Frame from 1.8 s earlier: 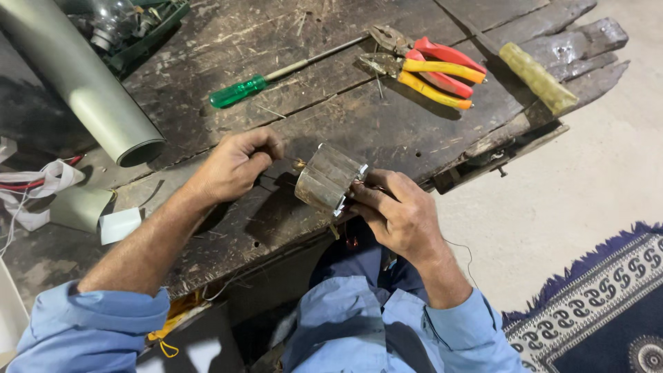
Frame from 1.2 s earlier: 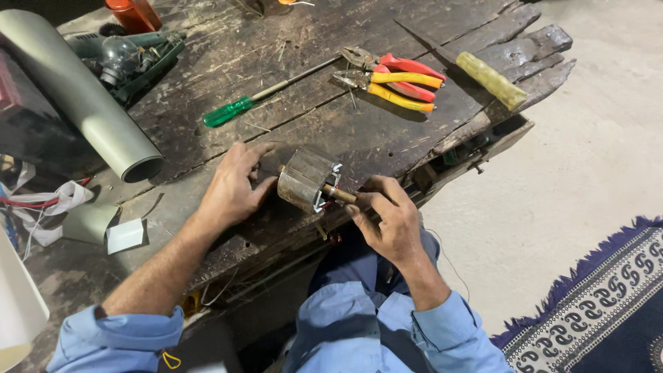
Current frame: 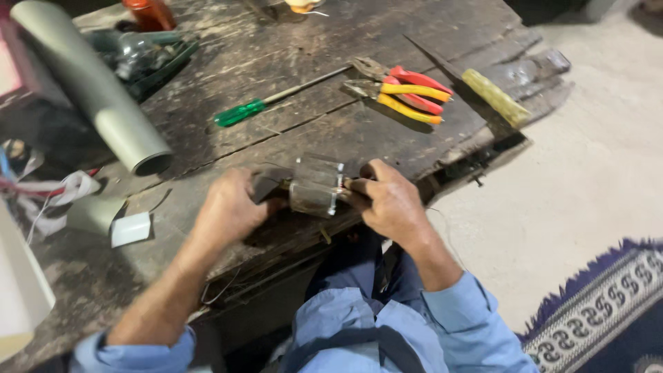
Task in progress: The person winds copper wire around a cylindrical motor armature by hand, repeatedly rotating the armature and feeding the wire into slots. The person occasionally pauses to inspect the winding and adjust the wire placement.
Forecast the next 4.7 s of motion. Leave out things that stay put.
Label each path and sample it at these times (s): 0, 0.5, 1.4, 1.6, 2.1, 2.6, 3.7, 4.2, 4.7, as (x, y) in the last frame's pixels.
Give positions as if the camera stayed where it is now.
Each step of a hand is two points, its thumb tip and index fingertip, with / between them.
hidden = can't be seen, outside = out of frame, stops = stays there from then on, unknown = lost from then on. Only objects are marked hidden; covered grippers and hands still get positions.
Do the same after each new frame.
cylindrical metal motor armature: (316, 185) (332, 183) (326, 184) (327, 184) (306, 187) (313, 192) (313, 185) stops
thin copper wire: (443, 223) (488, 213) (420, 186) (423, 188) (424, 212) (426, 253) hidden hidden hidden
left hand: (285, 200)/(262, 167) (289, 220)/(273, 191) (287, 213)/(295, 190) (286, 213)/(294, 187) (353, 238)/(347, 180) (340, 215)/(340, 185) (368, 307)/(410, 279) (373, 282)/(377, 270) (379, 282)/(377, 274)
right hand: (344, 194)/(350, 184) (377, 186)/(372, 171) (446, 190)/(458, 192) (448, 196)/(462, 199) (443, 221)/(454, 222) (441, 262)/(461, 280) (399, 328)/(408, 293) (385, 313)/(398, 270) (380, 323)/(374, 303)

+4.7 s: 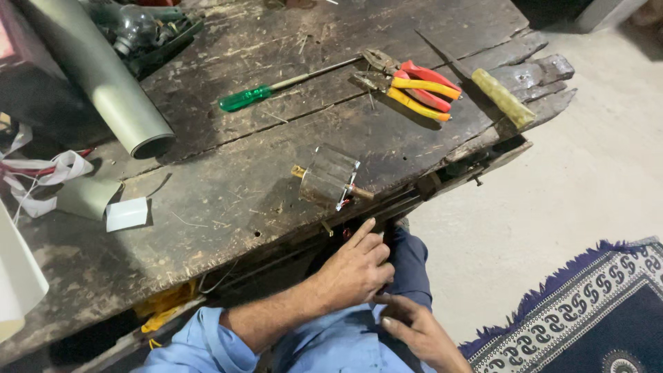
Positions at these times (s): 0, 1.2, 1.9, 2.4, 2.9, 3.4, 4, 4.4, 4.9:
thin copper wire: hidden (458, 223) (449, 220) (459, 227) (453, 207) (470, 221) (474, 247) (468, 239) (470, 254)
left hand: (384, 280)/(382, 272) (353, 259)/(338, 224) (341, 249)/(344, 217) (300, 219)/(298, 189) (323, 184)/(339, 160) (309, 177)/(310, 144) (316, 208)/(319, 212) (314, 203)/(299, 186) (319, 160)/(315, 133)
right hand: (381, 321)/(375, 300) (373, 208)/(379, 185) (355, 203)/(357, 196) (348, 215)/(354, 184) (349, 222)/(352, 185) (363, 220)/(370, 193) (354, 236)/(350, 213) (362, 237)/(371, 231) (374, 220)/(375, 217)

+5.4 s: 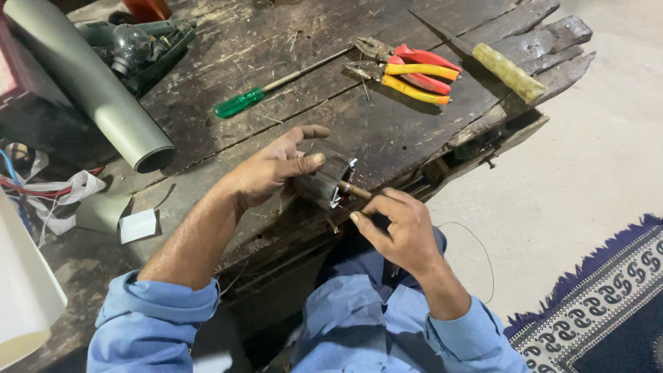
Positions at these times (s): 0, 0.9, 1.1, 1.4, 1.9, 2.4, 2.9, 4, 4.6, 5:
cylindrical metal motor armature: (325, 176) (324, 174) (325, 173) (327, 173) (323, 174) (320, 175) (328, 177) (362, 174) (346, 183) (338, 177)
thin copper wire: (477, 238) (466, 250) (478, 233) (476, 221) (482, 233) (501, 241) (500, 240) hidden (483, 263) (485, 261)
left hand: (321, 157)/(330, 132) (276, 159)/(277, 142) (277, 158)/(276, 150) (269, 166)/(274, 159) (288, 175)/(281, 156) (296, 178)/(294, 155) (297, 185)/(302, 164) (319, 201)/(327, 178) (301, 199)/(330, 177) (364, 222)/(352, 176)
right hand: (355, 217)/(367, 215) (351, 203)/(347, 193) (360, 204)/(356, 195) (367, 200)/(346, 185) (366, 201)/(355, 186) (398, 198)/(389, 184) (418, 223)/(418, 206) (438, 191)/(434, 178) (412, 219)/(407, 204) (398, 222)/(390, 202)

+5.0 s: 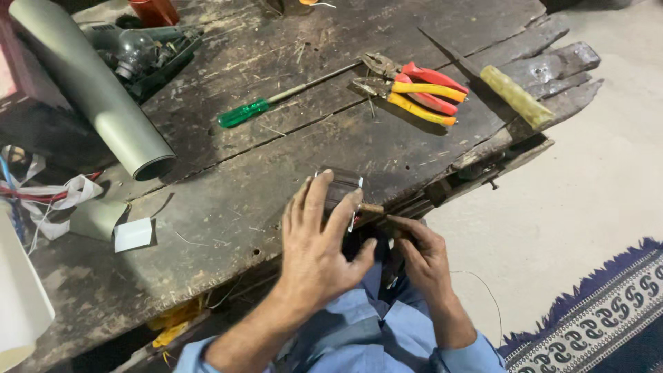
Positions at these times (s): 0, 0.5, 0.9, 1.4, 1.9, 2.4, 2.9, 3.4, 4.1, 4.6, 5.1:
thin copper wire: (485, 285) (481, 289) (467, 277) (391, 256) (396, 250) (403, 241) (466, 275) (371, 232) (362, 224) (365, 219) (304, 183)
left hand: (364, 242)/(354, 196) (361, 225)/(356, 192) (355, 226)/(354, 195) (360, 221)/(359, 187) (403, 299)/(436, 278) (392, 263)/(394, 266) (339, 232)/(350, 237) (311, 217)/(308, 203) (328, 151)/(342, 142) (305, 170)/(302, 151) (288, 163)/(296, 158)
right hand: (398, 239)/(391, 219) (398, 253)/(390, 237) (406, 269)/(393, 254) (436, 321)/(430, 308) (439, 330)/(437, 317) (428, 222)/(432, 218) (381, 240)/(377, 230) (392, 248)/(397, 245) (374, 233)/(384, 231) (365, 229)/(371, 223) (366, 218)/(364, 208)

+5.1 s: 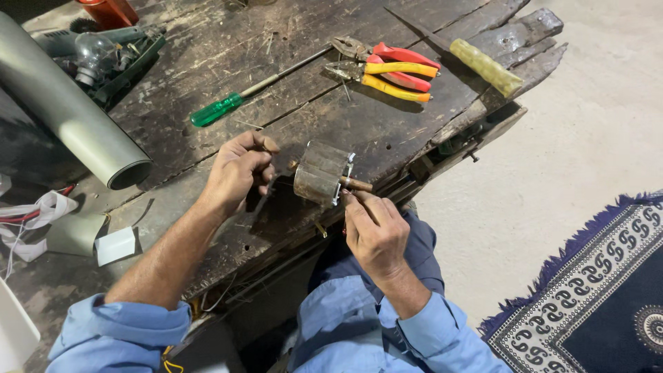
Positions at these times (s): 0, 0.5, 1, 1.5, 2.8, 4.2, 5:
cylindrical metal motor armature: (322, 173) (322, 171) (324, 169) (322, 169) (348, 158) (350, 158) (323, 166)
thin copper wire: (285, 174) (280, 178) (345, 208) (272, 163) (423, 209) (467, 173) (454, 187)
left hand: (266, 157)/(274, 150) (254, 172)/(270, 170) (277, 178)/(268, 166) (279, 179)/(275, 146) (284, 196)/(259, 163) (303, 181)/(305, 167) (319, 197)/(280, 128)
right hand: (350, 203)/(347, 192) (355, 194)/(354, 192) (367, 195)/(366, 180) (375, 184)/(359, 169) (378, 148)/(372, 137) (493, 188)/(489, 179) (483, 204)/(474, 199)

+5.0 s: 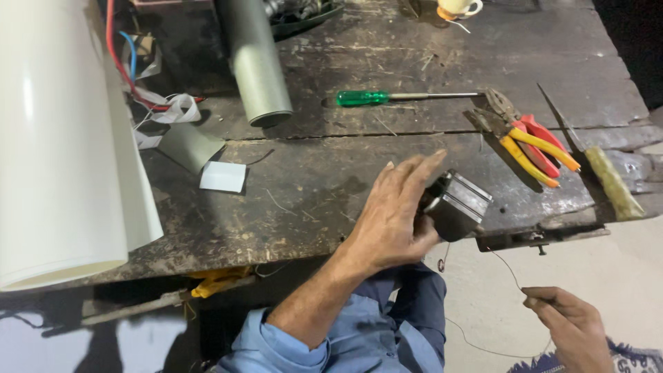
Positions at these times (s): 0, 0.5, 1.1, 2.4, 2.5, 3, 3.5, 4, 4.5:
cylindrical metal motor armature: (457, 205) (441, 208) (430, 213) (470, 216) (490, 230) (534, 280) (536, 277) (528, 270) (520, 291)
thin copper wire: (511, 269) (482, 272) (480, 310) (434, 221) (458, 236) (511, 280) (543, 280) (518, 266) (484, 270)
left hand: (425, 226)/(438, 152) (453, 246)/(440, 174) (435, 243)/(427, 183) (382, 225)/(374, 174) (385, 225)/(383, 178) (379, 230)/(393, 191) (391, 229)/(402, 202) (404, 231)/(406, 212) (403, 228)/(409, 217)
right hand: (534, 299)/(525, 290) (506, 295)/(512, 314) (494, 323)/(518, 352) (442, 243)/(501, 188) (462, 267)/(521, 201) (525, 319)/(567, 239) (561, 318)/(538, 235) (524, 321)/(534, 235) (480, 321)/(580, 274)

